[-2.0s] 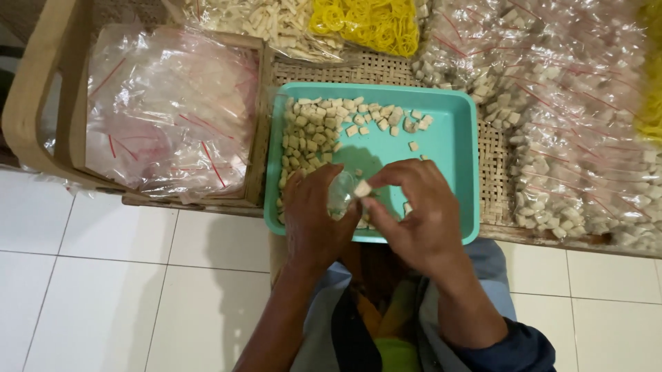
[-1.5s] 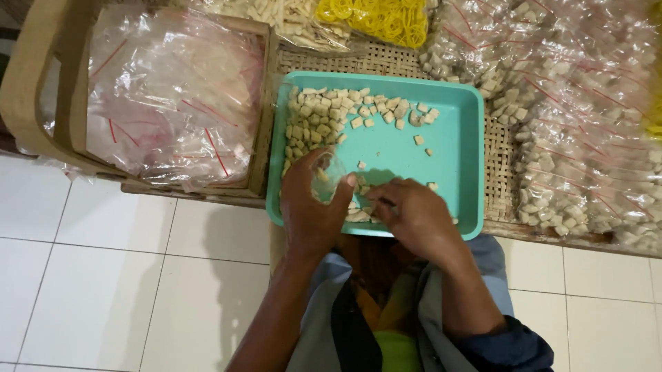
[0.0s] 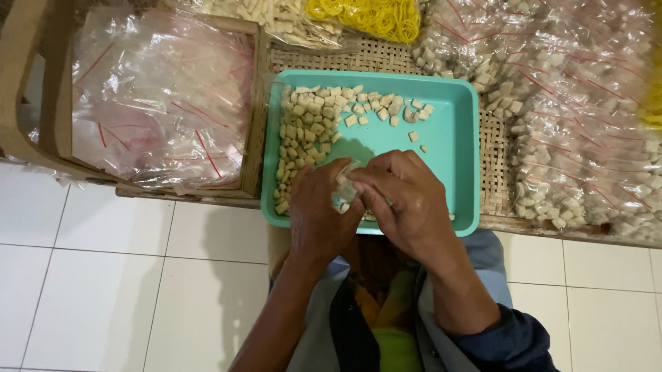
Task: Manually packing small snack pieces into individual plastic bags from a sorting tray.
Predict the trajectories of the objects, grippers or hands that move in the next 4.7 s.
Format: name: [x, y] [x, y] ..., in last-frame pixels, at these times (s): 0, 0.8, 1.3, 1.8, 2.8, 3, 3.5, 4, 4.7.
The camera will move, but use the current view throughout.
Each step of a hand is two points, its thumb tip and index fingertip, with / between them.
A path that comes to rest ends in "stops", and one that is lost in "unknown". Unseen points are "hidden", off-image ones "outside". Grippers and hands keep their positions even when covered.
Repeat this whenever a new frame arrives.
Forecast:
small clear zip bag: [344, 189] [323, 176] [328, 178] [338, 184] [315, 179] [309, 178] stops
pale square snack piece: hidden hidden [384, 161] [345, 169] hidden hidden hidden hidden hidden
left hand: [365, 190]/[348, 158] [350, 173]/[327, 152] [355, 175]/[334, 152] [355, 181]/[349, 158] [349, 173]/[312, 152] [339, 179]/[312, 154] [334, 171]/[306, 154] [335, 172]/[308, 151] [341, 172]/[300, 150]
right hand: [361, 180]/[348, 176] [376, 193]/[371, 192] [382, 168]/[388, 165] [351, 166]/[350, 159] [374, 191]/[368, 181] [359, 196]/[360, 185] [348, 203]/[348, 192] [356, 203]/[359, 195] [338, 215]/[340, 217]

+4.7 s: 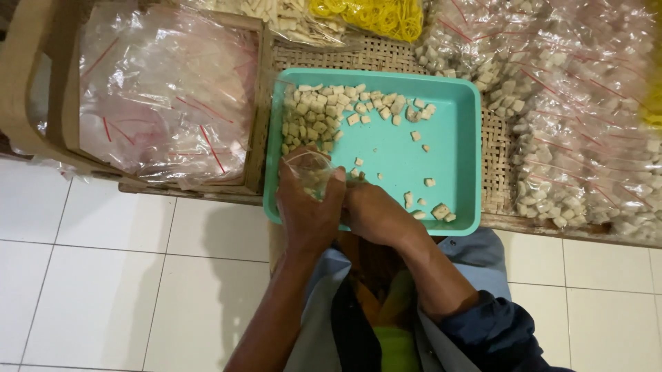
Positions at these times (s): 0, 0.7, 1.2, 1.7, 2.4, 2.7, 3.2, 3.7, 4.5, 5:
small clear zip bag: [309, 173] [312, 171] [319, 174] [346, 188] [343, 183] [344, 182] [344, 148] [311, 160] [314, 160] [341, 168]
pinch of pale snack pieces: hidden hidden [365, 177] [388, 171] [361, 174] [348, 171] hidden hidden hidden hidden
left hand: [344, 170]/[304, 147] [345, 170]/[310, 147] [350, 174]/[312, 149] [363, 194]/[343, 162] [365, 190]/[347, 165] [364, 191]/[345, 161] [322, 166]/[337, 163] [287, 164]/[310, 163] [291, 158]/[303, 172] [319, 161]/[332, 170]
right hand: [340, 212]/[343, 214] [340, 212]/[346, 212] [368, 185]/[358, 176] [379, 186]/[377, 168] [361, 186]/[355, 167] [355, 191]/[348, 163] [377, 155]/[375, 146] [385, 151]/[380, 137] [415, 200]/[407, 188] [378, 155]/[388, 140]

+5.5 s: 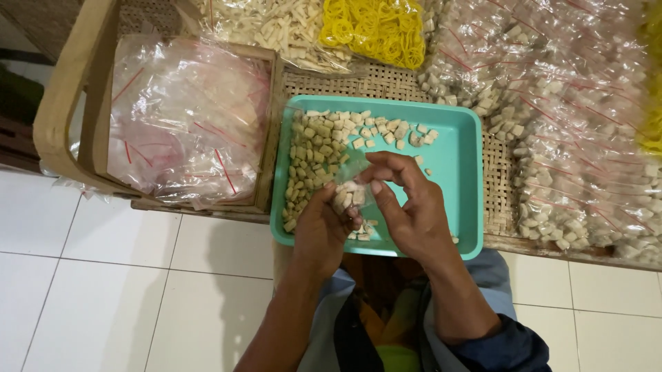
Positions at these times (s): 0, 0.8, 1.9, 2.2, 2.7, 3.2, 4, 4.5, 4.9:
small clear zip bag: [351, 188] [349, 184] [370, 193] [375, 192] [383, 197] [379, 218] [373, 217] [378, 222] [372, 209]
left hand: [329, 182]/[343, 193] [323, 178]/[335, 193] [349, 184]/[356, 197] [356, 188]/[361, 196] [394, 212]/[382, 202] [378, 204]/[378, 190] [372, 199]/[374, 197] [374, 199]/[377, 202] [357, 189]/[362, 195]
right hand: [377, 183]/[370, 156] [449, 229]/[447, 216] [394, 189]/[401, 180] [388, 200]/[385, 176] [413, 179]/[401, 178] [394, 198]/[395, 196] [388, 205]/[395, 209] [389, 199]/[389, 191] [383, 200]/[384, 201]

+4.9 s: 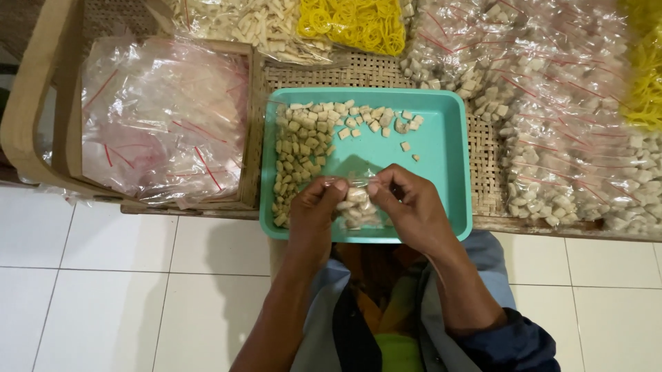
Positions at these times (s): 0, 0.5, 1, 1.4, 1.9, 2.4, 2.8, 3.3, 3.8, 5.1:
small clear zip bag: [358, 202] [365, 196] [372, 191] [370, 189] [370, 189] [370, 190] [372, 191] [372, 191] [372, 199] [433, 221]
left hand: [341, 182]/[347, 188] [344, 183]/[350, 188] [358, 196]/[359, 193] [358, 199]/[360, 189] [356, 199]/[358, 187] [357, 198]/[358, 188] [356, 198]/[358, 189] [356, 197]/[359, 190] [356, 203]/[357, 189] [384, 233]/[386, 222]
right hand: [368, 191]/[369, 193] [378, 179]/[377, 189] [387, 171]/[386, 184] [386, 172]/[386, 183] [386, 173]/[385, 183] [386, 172]/[385, 182] [389, 172]/[389, 184] [390, 171]/[388, 184] [377, 187]/[377, 187] [455, 212]/[451, 211]

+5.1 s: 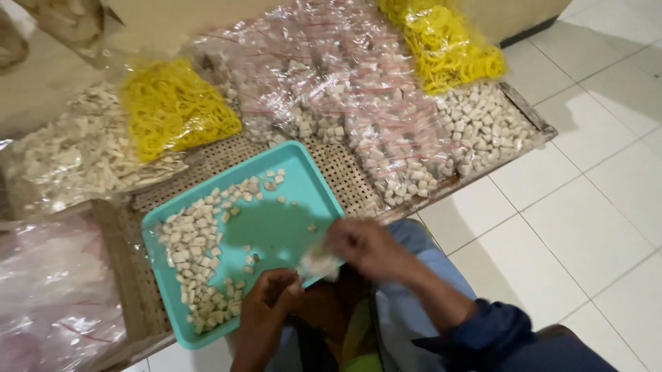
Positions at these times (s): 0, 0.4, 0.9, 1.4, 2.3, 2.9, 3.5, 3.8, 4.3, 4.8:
small clear zip bag: [319, 262] [325, 132] [329, 125] hidden hidden hidden hidden hidden hidden hidden
small clear zip bag: hidden hidden hidden hidden hidden hidden [115, 235] [173, 256] [163, 294] [170, 300]
left hand: [296, 292]/[296, 278] [274, 289]/[277, 277] [256, 297]/[264, 291] [241, 307]/[247, 312] [227, 295]/[245, 301] [203, 290]/[222, 276] [191, 295]/[207, 289] [179, 308]/[191, 306] [175, 305]/[183, 296] [188, 303]/[206, 299]
right hand: [331, 245]/[330, 245] [338, 128]/[336, 127] [345, 120]/[332, 115] [326, 156]/[321, 147] [180, 259]/[151, 235] [108, 286]/[106, 277] [159, 222]/[162, 227] [204, 246]/[207, 250] [182, 319]/[175, 317] [192, 313]/[178, 306]

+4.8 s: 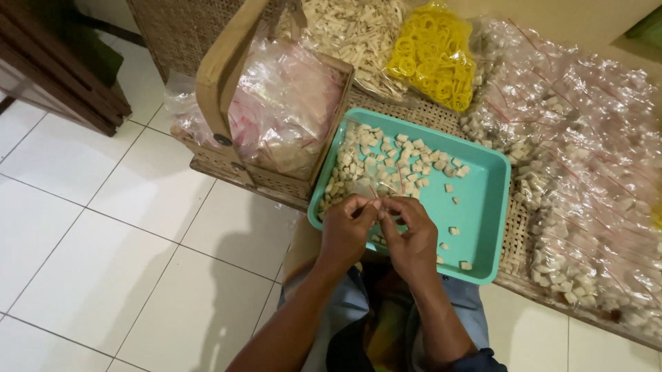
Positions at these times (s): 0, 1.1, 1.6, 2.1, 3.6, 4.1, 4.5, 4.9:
small clear zip bag: [370, 190] [383, 193] [386, 203] [377, 199] [349, 190] [359, 190] [371, 187] [370, 201]
left hand: [373, 202]/[379, 211] [371, 204]/[368, 210] [383, 213]/[386, 210] [376, 208]/[368, 194] [353, 178]/[352, 178] [368, 186]/[366, 188] [378, 200]/[370, 205] [370, 203]/[367, 216]
right hand: [381, 211]/[378, 199] [392, 208]/[386, 210] [394, 214]/[390, 204] [381, 224]/[374, 221] [408, 207]/[405, 201] [381, 214]/[384, 207] [403, 193]/[403, 177] [377, 211]/[377, 201]

